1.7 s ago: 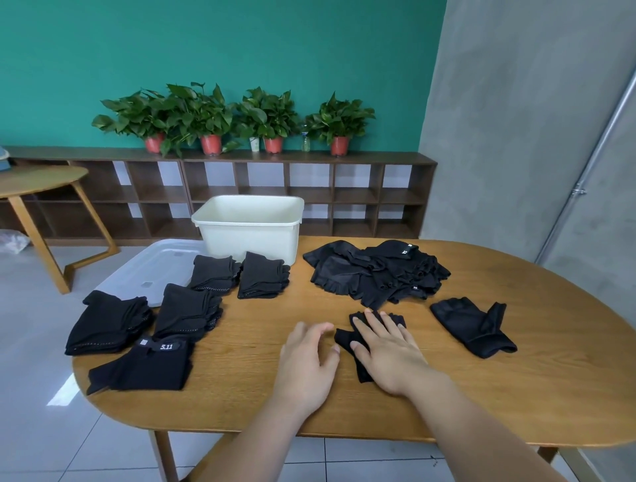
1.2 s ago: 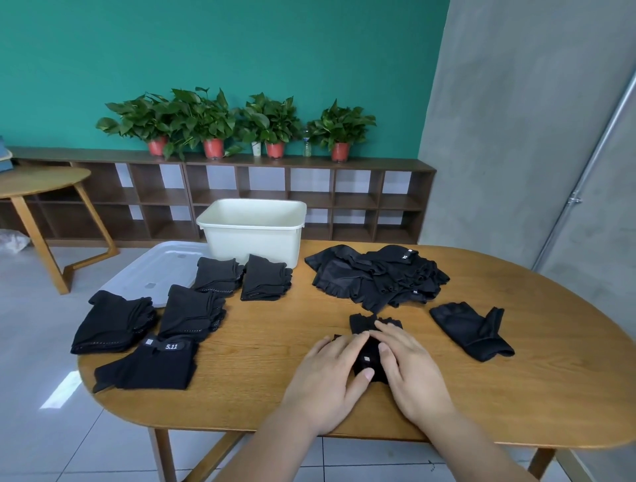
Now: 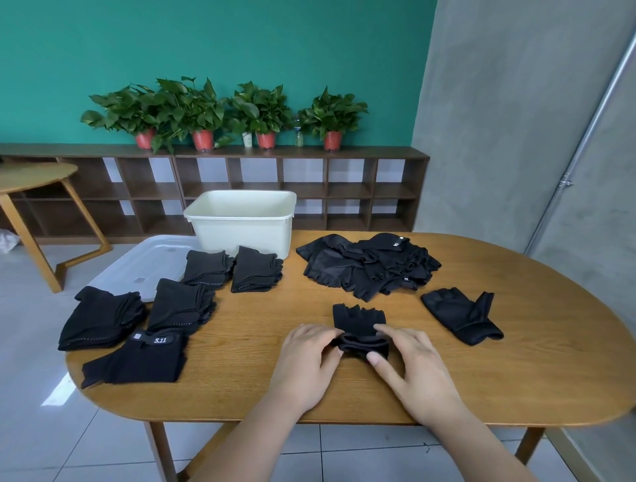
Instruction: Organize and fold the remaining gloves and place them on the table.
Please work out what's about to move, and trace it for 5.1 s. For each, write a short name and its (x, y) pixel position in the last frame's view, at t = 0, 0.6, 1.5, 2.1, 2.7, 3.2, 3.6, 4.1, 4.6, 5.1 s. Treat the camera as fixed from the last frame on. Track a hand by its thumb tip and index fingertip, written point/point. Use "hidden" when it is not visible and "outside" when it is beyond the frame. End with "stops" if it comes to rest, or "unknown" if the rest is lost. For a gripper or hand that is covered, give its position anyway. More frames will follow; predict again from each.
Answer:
pair of black fingerless gloves: (359, 332) (358, 348) (355, 342) (341, 345) (271, 339) (267, 334) (252, 320) (253, 304) stops
left hand: (340, 344)/(346, 330) (339, 334)/(335, 331) (338, 338)/(344, 320) (316, 340)/(326, 321) (241, 339)/(254, 318) (289, 348)/(286, 317) (285, 341)/(271, 308) (283, 322)/(272, 293) (283, 321)/(271, 290) (324, 345)/(314, 311)
right hand: (372, 354)/(376, 326) (376, 348)/(380, 360) (374, 339)/(370, 316) (360, 347)/(352, 322) (286, 342)/(288, 316) (308, 325)/(303, 303) (309, 326)/(308, 313) (304, 327)/(306, 318) (305, 327)/(307, 316) (336, 322)/(334, 311)

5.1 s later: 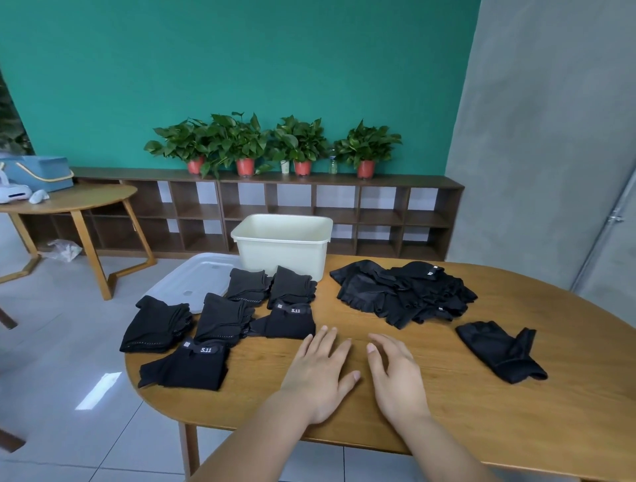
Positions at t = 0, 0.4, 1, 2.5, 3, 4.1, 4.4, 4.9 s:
black fingerless glove: (501, 351) (501, 351) (501, 351) (501, 351) (501, 351) (462, 367) (462, 364) (455, 365)
black fingerless glove: hidden hidden hidden (390, 337) (401, 352) (399, 361) stops
left hand: (359, 368)/(349, 334) (403, 374)/(392, 343) (400, 367)/(385, 340) (385, 364)/(388, 351) (392, 375)/(392, 370) (402, 376)/(401, 353) (404, 379)/(406, 352) (410, 381)/(406, 352)
right hand: (371, 347)/(368, 336) (434, 362)/(439, 345) (431, 357)/(441, 332) (410, 354)/(410, 360) (431, 373)/(424, 361) (454, 378)/(452, 357) (436, 374)/(441, 346) (441, 371)/(436, 348)

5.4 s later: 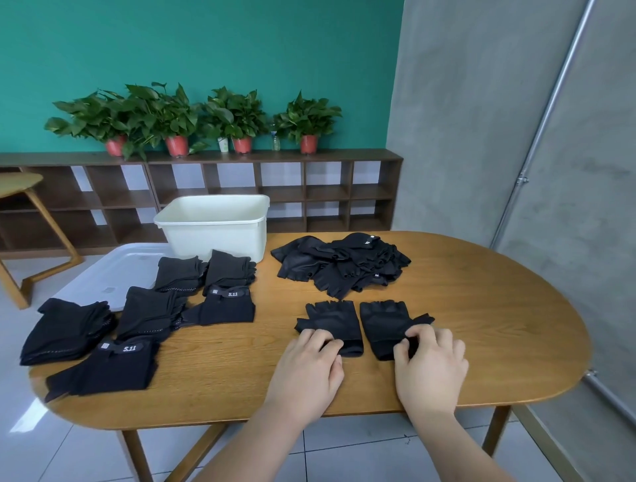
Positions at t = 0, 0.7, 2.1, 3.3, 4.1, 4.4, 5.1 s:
black fingerless glove: (388, 328) (396, 327) (357, 326) (350, 333) (345, 327) (339, 323) (341, 322)
black fingerless glove: (335, 327) (345, 327) (349, 332) (344, 342) (345, 333) (339, 329) (342, 328)
left hand: (337, 357)/(341, 345) (334, 357)/(342, 340) (343, 360)/(344, 343) (337, 348)/(335, 332) (336, 348)/(338, 330) (332, 347)/(338, 326) (335, 352)/(330, 321)
right hand: (407, 343)/(411, 338) (417, 331)/(422, 327) (361, 358)/(357, 349) (344, 332)/(341, 307) (367, 336)/(359, 322) (371, 339)/(363, 329) (365, 343)/(360, 329)

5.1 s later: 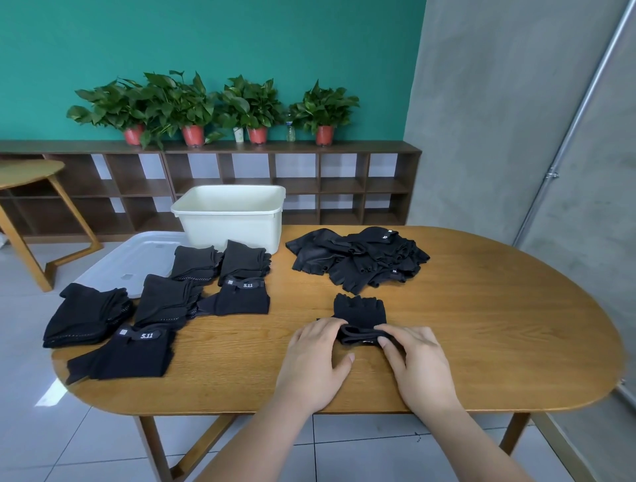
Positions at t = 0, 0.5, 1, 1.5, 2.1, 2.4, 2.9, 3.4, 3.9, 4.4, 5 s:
black fingerless glove: (359, 318) (358, 324) (357, 338) (351, 340) (345, 341) (327, 343) (248, 345) (238, 344) (233, 326) (229, 327) (223, 328)
black fingerless glove: (359, 324) (358, 330) (357, 341) (351, 342) (345, 343) (328, 345) (249, 347) (238, 346) (234, 328) (230, 329) (223, 330)
left hand: (351, 348)/(346, 316) (339, 334)/(336, 322) (336, 330)/(331, 322) (332, 334)/(332, 329) (325, 337)/(327, 324) (299, 340)/(307, 324) (213, 356)/(220, 337) (260, 365)/(251, 330) (258, 348)/(243, 309) (256, 342)/(243, 304) (289, 334)/(278, 297)
right hand: (382, 340)/(378, 326) (375, 348)/(378, 336) (376, 340)/(376, 348) (369, 341)/(379, 327) (373, 338)/(362, 315) (350, 338)/(342, 313) (265, 342)/(261, 315) (278, 325)/(285, 302) (273, 328)/(283, 309) (276, 327)/(285, 308) (333, 311)/(336, 296)

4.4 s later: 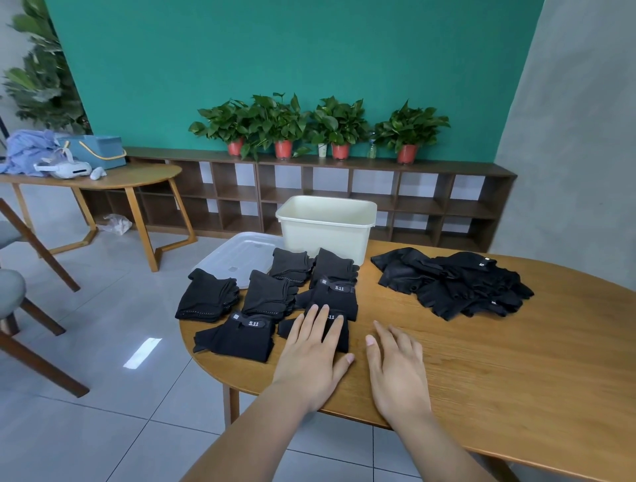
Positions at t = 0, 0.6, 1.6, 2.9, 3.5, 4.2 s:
black fingerless glove: hidden hidden hidden (489, 263) (441, 346) (419, 330)
left hand: (352, 349)/(339, 310) (386, 348)/(374, 309) (434, 350)/(425, 325) (431, 348)/(422, 324) (403, 329)/(394, 303) (424, 343)/(417, 337)
right hand: (373, 338)/(378, 321) (430, 333)/(432, 319) (443, 321)/(449, 303) (500, 260)/(497, 245) (461, 327)/(456, 318) (453, 333)/(457, 315)

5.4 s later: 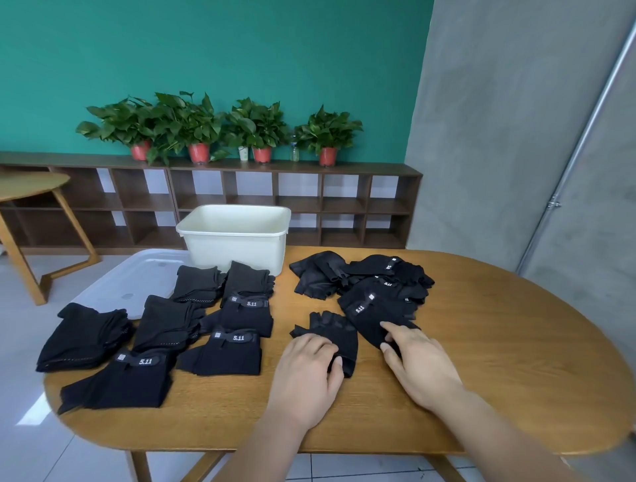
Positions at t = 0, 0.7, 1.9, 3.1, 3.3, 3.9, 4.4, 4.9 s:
black fingerless glove: (333, 340) (339, 342) (342, 350) (357, 362) (358, 360) (361, 360) (371, 362) (385, 369)
black fingerless glove: (378, 317) (402, 371) (410, 356) (422, 361) (423, 362) (420, 362) (426, 365) (429, 337)
left hand: (336, 357)/(337, 352) (347, 363)/(346, 352) (347, 366)/(347, 350) (380, 395)/(376, 363) (375, 394)/(372, 365) (354, 380)/(353, 372) (355, 386)/(363, 374) (369, 392)/(377, 378)
right hand: (385, 343)/(381, 322) (390, 347)/(388, 321) (408, 365)/(392, 344) (413, 379)/(407, 369) (424, 387)/(423, 379) (433, 380)/(457, 380) (449, 378)/(451, 371) (443, 321)/(438, 311)

